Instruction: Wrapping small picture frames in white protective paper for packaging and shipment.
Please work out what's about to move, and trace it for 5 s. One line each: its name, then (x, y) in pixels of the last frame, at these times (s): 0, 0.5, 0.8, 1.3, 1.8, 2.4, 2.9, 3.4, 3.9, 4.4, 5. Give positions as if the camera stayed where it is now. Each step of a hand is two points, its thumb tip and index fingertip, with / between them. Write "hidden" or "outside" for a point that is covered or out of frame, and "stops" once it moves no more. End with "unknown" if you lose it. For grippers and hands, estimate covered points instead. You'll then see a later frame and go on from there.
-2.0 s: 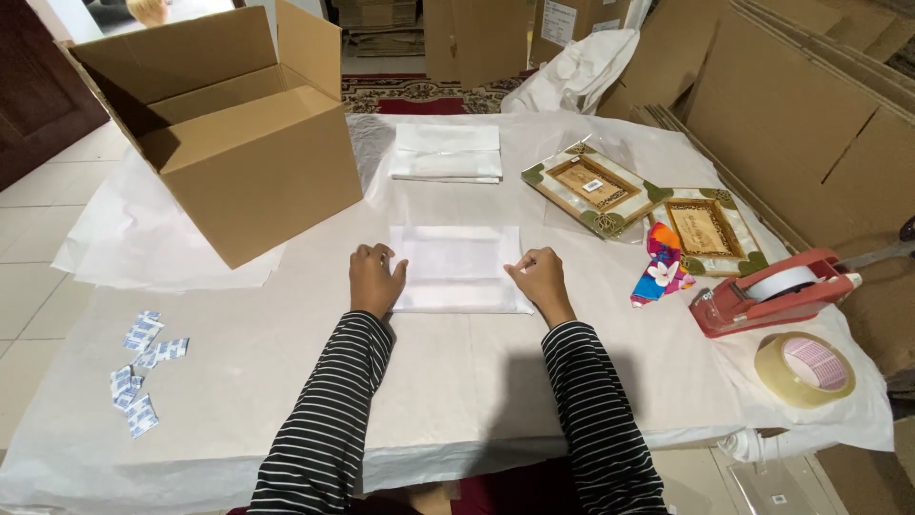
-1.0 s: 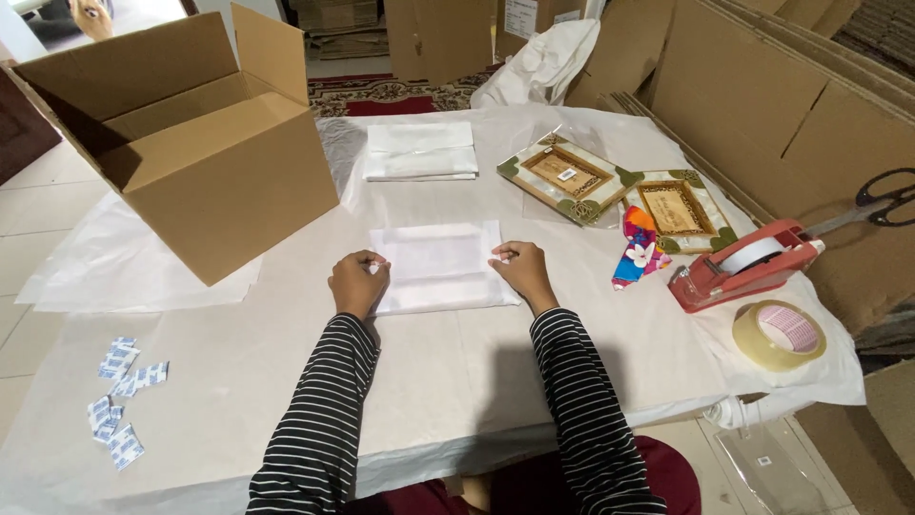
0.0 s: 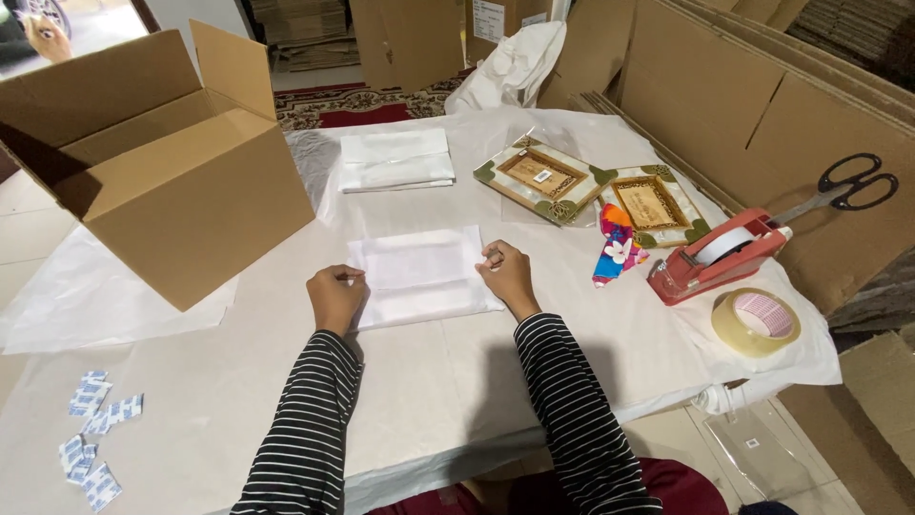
right hand: (479, 268)/(483, 256) (479, 269)/(476, 262) (478, 272)/(477, 260) (476, 275)/(469, 271) (483, 282)/(474, 269) (481, 280)/(474, 267) (482, 278)/(475, 265) (486, 273)/(476, 264) (487, 273)/(475, 266) (484, 275)/(475, 270) (482, 274)/(476, 261)

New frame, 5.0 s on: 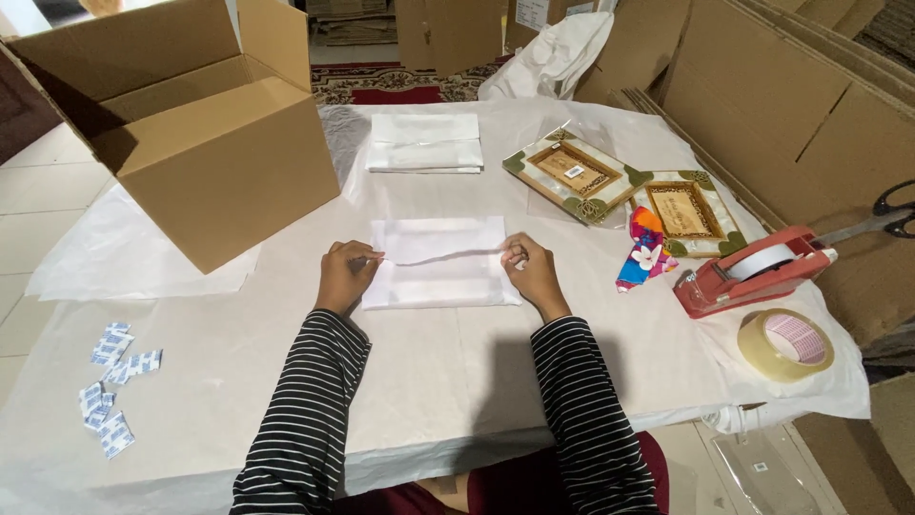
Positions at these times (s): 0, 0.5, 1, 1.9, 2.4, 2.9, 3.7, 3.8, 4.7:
left hand: (378, 262)/(382, 256) (379, 260)/(383, 255) (381, 260)/(384, 257) (386, 259)/(391, 259) (390, 262)/(391, 259) (383, 269)/(415, 261) (382, 274)/(416, 268) stops
right hand: (507, 263)/(503, 250) (500, 264)/(493, 255) (502, 265)/(496, 261) (508, 263)/(508, 263) (734, 264)/(751, 282) (722, 263)/(724, 277) (733, 259)/(730, 267) (734, 257)/(722, 269) (710, 267)/(698, 281)

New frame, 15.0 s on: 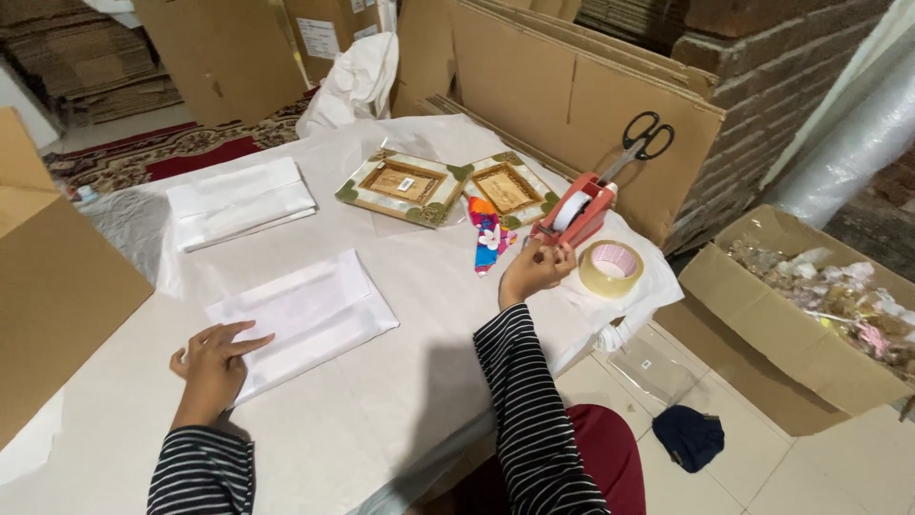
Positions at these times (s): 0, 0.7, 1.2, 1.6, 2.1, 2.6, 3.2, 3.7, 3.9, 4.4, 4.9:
picture frame wrapped in white paper: (300, 323) (292, 321) (282, 325) (280, 322) (284, 321) stops
left hand: (228, 364)/(270, 344) (241, 358)/(269, 345) (249, 349)/(270, 342) (269, 334)/(275, 335) (262, 327)/(271, 338) (271, 328)/(269, 335) (276, 338)/(272, 337) (272, 348)/(284, 339) (269, 353)/(284, 345) (224, 350)/(237, 347) (222, 342)/(194, 343)
right hand: (539, 236)/(533, 249) (328, 312)/(326, 319) (281, 325)/(294, 331) (277, 324)/(289, 333) (290, 326)/(303, 332) (293, 323)/(306, 329) (290, 328)/(305, 325) (309, 315)/(325, 307) (292, 330)/(314, 317) (336, 282)/(368, 258) (340, 282)/(360, 290)

